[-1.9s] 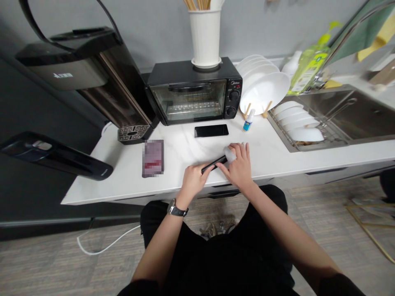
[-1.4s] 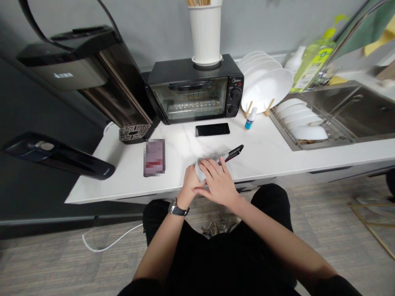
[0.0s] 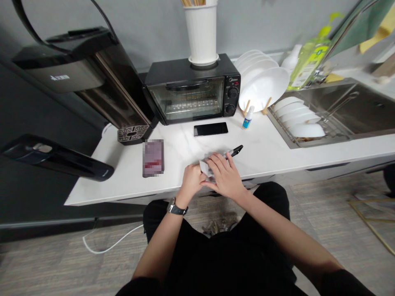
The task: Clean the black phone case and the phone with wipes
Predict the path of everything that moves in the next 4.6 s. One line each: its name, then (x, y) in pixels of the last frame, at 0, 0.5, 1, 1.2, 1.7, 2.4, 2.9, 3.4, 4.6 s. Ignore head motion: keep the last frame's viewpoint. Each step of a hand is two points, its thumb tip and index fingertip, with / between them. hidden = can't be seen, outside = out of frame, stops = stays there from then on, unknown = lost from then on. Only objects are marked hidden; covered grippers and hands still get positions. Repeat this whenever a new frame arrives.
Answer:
white wipe: (209, 165) (233, 149) (203, 167) (205, 167) (230, 150) (205, 168) (231, 149) (204, 166) (205, 169)
left hand: (205, 171)/(206, 175) (212, 165)/(215, 163) unknown
right hand: (201, 183)/(205, 161) (218, 159)/(227, 144) (188, 190)/(196, 164) (200, 182)/(204, 161) (216, 159)/(226, 145) (197, 186)/(201, 164) (217, 159)/(229, 144) (185, 194)/(195, 164) (192, 192)/(197, 166)

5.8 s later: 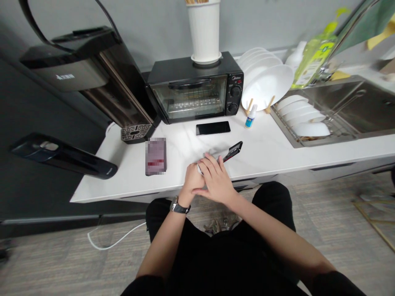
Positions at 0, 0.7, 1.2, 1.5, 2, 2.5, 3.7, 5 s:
white wipe: (205, 166) (228, 152) (209, 160) (218, 163) (230, 150) (206, 168) (204, 166) (206, 164)
left hand: (207, 170)/(209, 170) (214, 163)/(216, 163) (208, 170)/(209, 166) (210, 167)/(212, 170) (213, 164)/(215, 164) (208, 170)/(209, 171) stops
right hand: (189, 192)/(195, 163) (216, 159)/(227, 150) (187, 196)/(195, 163) (210, 178)/(214, 156) (205, 168)/(219, 152) (194, 191)/(199, 162) (189, 189)/(199, 162) (197, 183)/(203, 159)

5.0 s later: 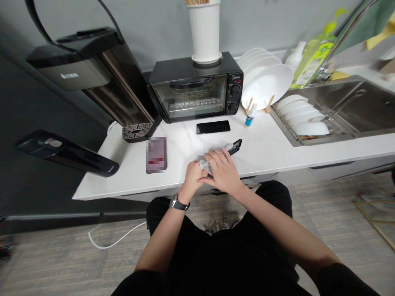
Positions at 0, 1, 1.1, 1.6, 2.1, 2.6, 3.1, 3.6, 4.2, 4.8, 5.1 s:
white wipe: (207, 162) (206, 166) (210, 163) (234, 148) (211, 163) (222, 149) (228, 144) (196, 167) (227, 145) (210, 156) (224, 150)
left hand: (207, 167)/(208, 171) (209, 166)/(209, 168) (209, 166)/(210, 170) (213, 163)/(216, 163) (205, 168)/(210, 170) (206, 166)/(208, 171) (215, 160)/(216, 162) (208, 164)/(210, 161) (216, 161)/(217, 161) (208, 166)/(210, 164) (214, 162)/(214, 164)
right hand: (198, 180)/(204, 156) (192, 186)/(198, 160) (203, 179)/(209, 155) (211, 165)/(223, 142) (213, 161)/(208, 151) (200, 160)/(207, 159) (229, 137)/(227, 144) (192, 166)/(191, 163) (228, 139)/(225, 145) (196, 165)/(192, 159) (224, 142)/(220, 145)

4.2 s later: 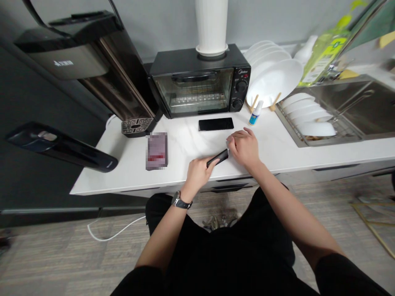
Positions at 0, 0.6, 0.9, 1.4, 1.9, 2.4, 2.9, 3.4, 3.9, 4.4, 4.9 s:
white wipe: (230, 144) (212, 155) (226, 148) (210, 157) (225, 147) (221, 147) (215, 153) (229, 139) (216, 154) (234, 147) (242, 150)
left hand: (218, 160)/(218, 160) (210, 165)/(211, 162) (216, 160)/(216, 163) (210, 163)/(211, 165) (216, 161)/(219, 159) (216, 160)/(217, 161) (208, 163)/(212, 160) (218, 159)/(216, 164) (208, 165)/(209, 165) (218, 160)/(217, 161) (217, 162)/(218, 160)
right hand: (231, 137)/(227, 143) (198, 163)/(194, 157) (227, 141)/(222, 143) (207, 154)/(202, 153) (224, 144)/(218, 145) (219, 144)/(213, 147) (198, 159)/(196, 156) (227, 135)/(225, 139) (197, 162)/(199, 161) (233, 130)/(227, 130) (234, 156)/(238, 135)

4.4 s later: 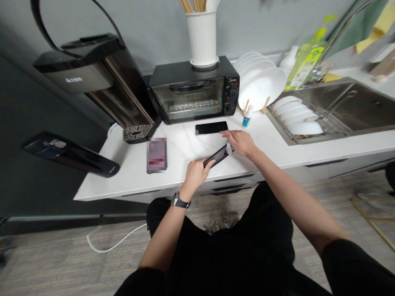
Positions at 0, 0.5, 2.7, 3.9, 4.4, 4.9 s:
black phone case: (219, 154) (218, 158) hidden hidden (213, 145) hidden
white wipe: (229, 148) (236, 150) (208, 144) (213, 143) (214, 140) (210, 146)
right hand: (227, 133)/(222, 133) (229, 156)/(232, 137) (209, 146)/(200, 130) (209, 144)/(202, 126) (208, 141)/(205, 134) (209, 147)/(195, 140)

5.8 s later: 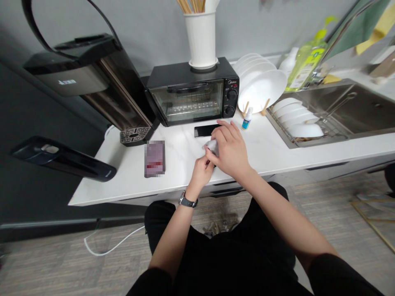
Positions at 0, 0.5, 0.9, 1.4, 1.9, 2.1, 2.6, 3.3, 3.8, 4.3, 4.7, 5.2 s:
white wipe: (212, 146) (208, 150) (211, 143) (210, 148) (211, 149) (216, 146) (214, 147) (209, 150) (214, 147) (208, 155) (211, 149) (210, 150)
right hand: (207, 147)/(209, 140) (205, 150)/(198, 147) (206, 146)/(210, 135) (206, 148)/(203, 148) (211, 152)/(201, 141) (207, 148)/(209, 138) (208, 147)/(206, 142) (210, 149)/(198, 140) (207, 149)/(207, 146) (206, 153)/(200, 156) (211, 151)/(205, 138) (208, 150)/(202, 145)

